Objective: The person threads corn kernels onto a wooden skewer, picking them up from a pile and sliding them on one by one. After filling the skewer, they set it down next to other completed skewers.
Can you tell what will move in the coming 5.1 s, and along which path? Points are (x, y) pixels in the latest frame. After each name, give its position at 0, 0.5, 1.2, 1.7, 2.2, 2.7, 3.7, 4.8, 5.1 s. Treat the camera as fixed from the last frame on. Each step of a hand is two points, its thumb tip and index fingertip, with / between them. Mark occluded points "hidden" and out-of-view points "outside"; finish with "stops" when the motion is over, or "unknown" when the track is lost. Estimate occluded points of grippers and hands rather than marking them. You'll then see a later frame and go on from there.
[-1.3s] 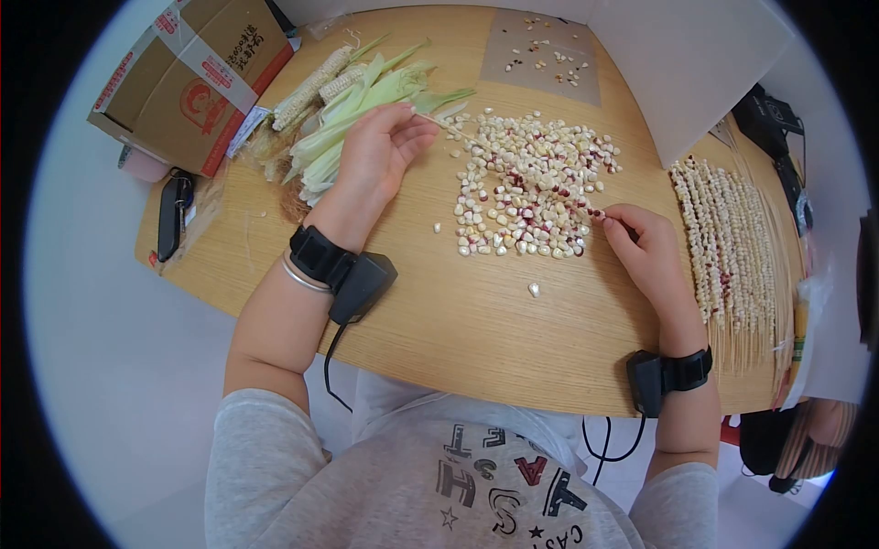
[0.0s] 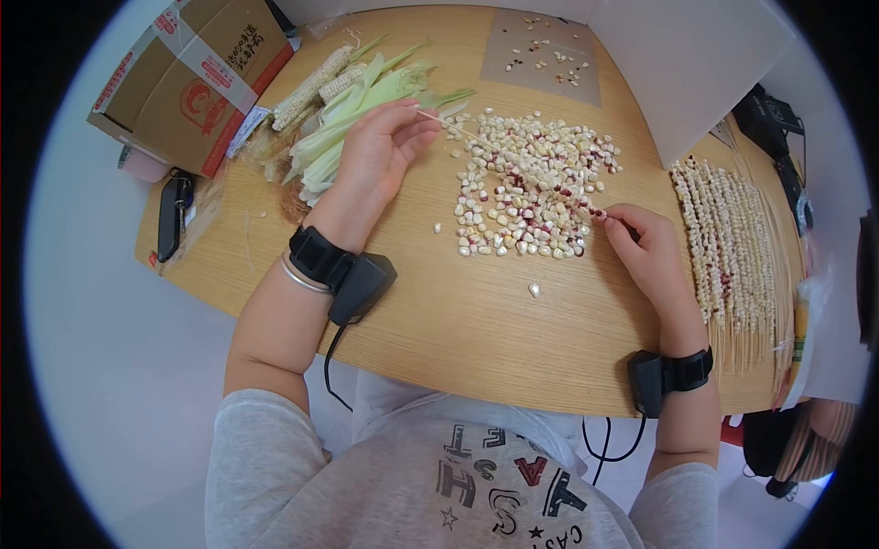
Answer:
wooden skewer threaded with corn kernels: (516, 167) (517, 166) (518, 165) (519, 162) (518, 159) (509, 165) (517, 154) (517, 123) (558, 99)
left hand: (412, 108)/(417, 102) (411, 107)/(411, 100) (418, 108)/(421, 101) (419, 105)/(426, 96) (411, 98)/(425, 95) (472, 147)/(477, 140) (483, 205)/(491, 193) (519, 229)/(536, 215) (505, 199)/(520, 177)
right hand: (611, 222)/(606, 219) (611, 223)/(606, 219) (612, 222)/(607, 219) (613, 221)/(607, 218) (610, 219)/(605, 216) (605, 222)/(600, 221) (607, 217)/(601, 215) (604, 217)/(584, 222) (620, 203)/(601, 199)

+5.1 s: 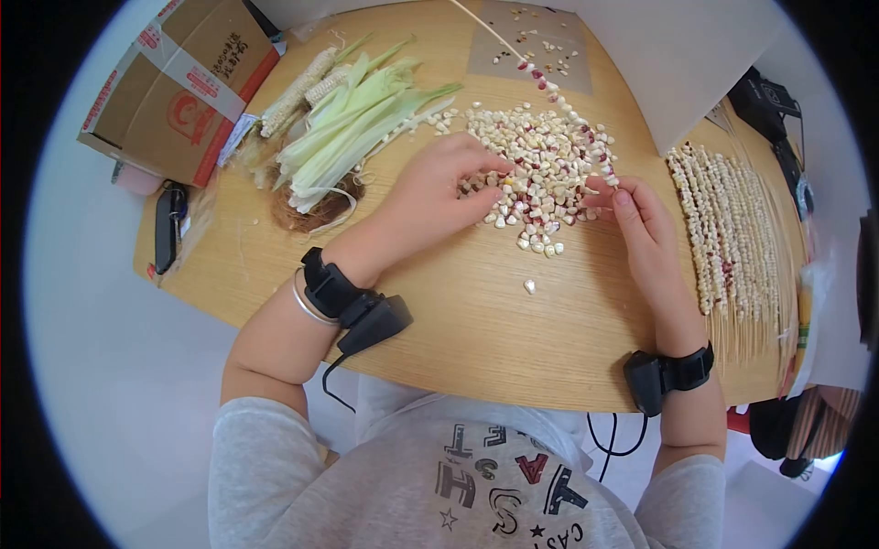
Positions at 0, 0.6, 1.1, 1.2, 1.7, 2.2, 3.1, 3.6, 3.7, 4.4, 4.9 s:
wooden skewer threaded with corn kernels: (547, 89) (531, 101) (528, 107) (528, 106) (522, 155) (516, 160) stops
left hand: (497, 194)/(511, 171) (496, 194)/(502, 178) (490, 195)/(494, 182) (491, 193)/(490, 181) (419, 121)/(428, 116) (403, 115)/(414, 110) (401, 114)/(414, 109) (403, 114)/(414, 110) (405, 115)/(414, 110) (408, 113)/(418, 110) (406, 107)/(412, 102)
right hand: (616, 193)/(596, 190) (608, 197)/(593, 197) (607, 199)/(593, 196) (606, 199)/(592, 196) (623, 202)/(620, 198) (618, 210)/(614, 205) unknown

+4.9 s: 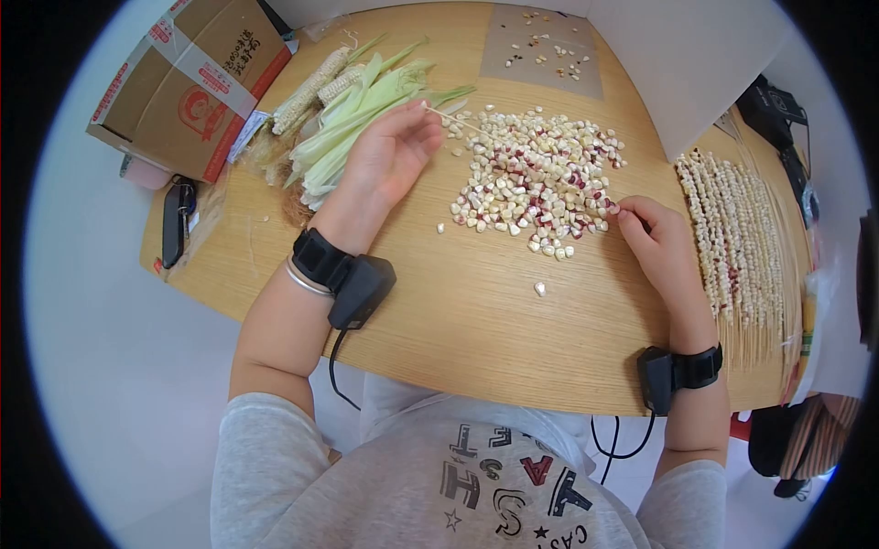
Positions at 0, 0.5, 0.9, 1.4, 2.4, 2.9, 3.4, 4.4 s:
left hand: (420, 108)/(426, 103) (422, 107)/(425, 103) (424, 108)/(428, 104) (426, 106)/(427, 105) (501, 198)/(511, 178) (499, 181)/(494, 178) (425, 117)/(431, 109) (415, 115)/(422, 105)

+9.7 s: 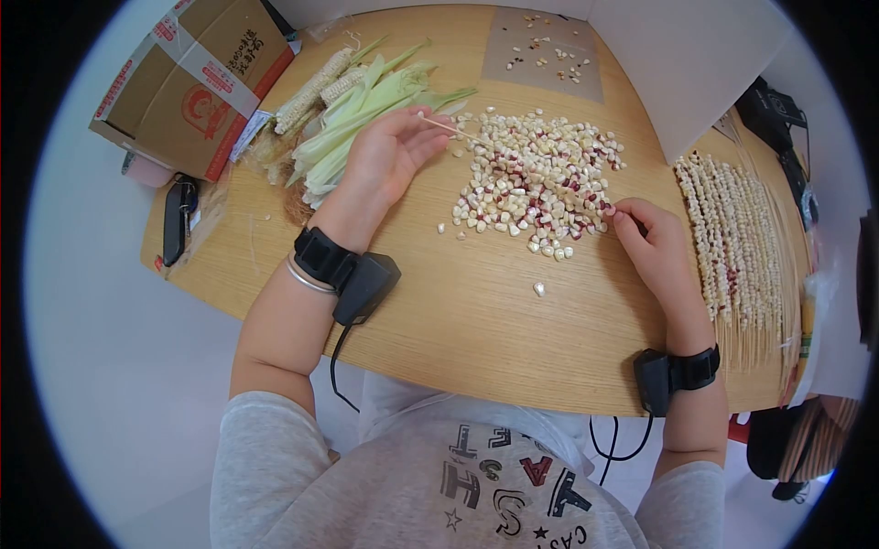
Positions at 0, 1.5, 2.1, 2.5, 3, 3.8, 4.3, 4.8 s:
left hand: (414, 116)/(426, 109) (412, 115)/(422, 109) (412, 110)/(424, 109) (417, 108)/(429, 109) (421, 108)/(426, 109) (424, 106)/(427, 108) (425, 106)/(425, 109) (473, 140)/(475, 143)

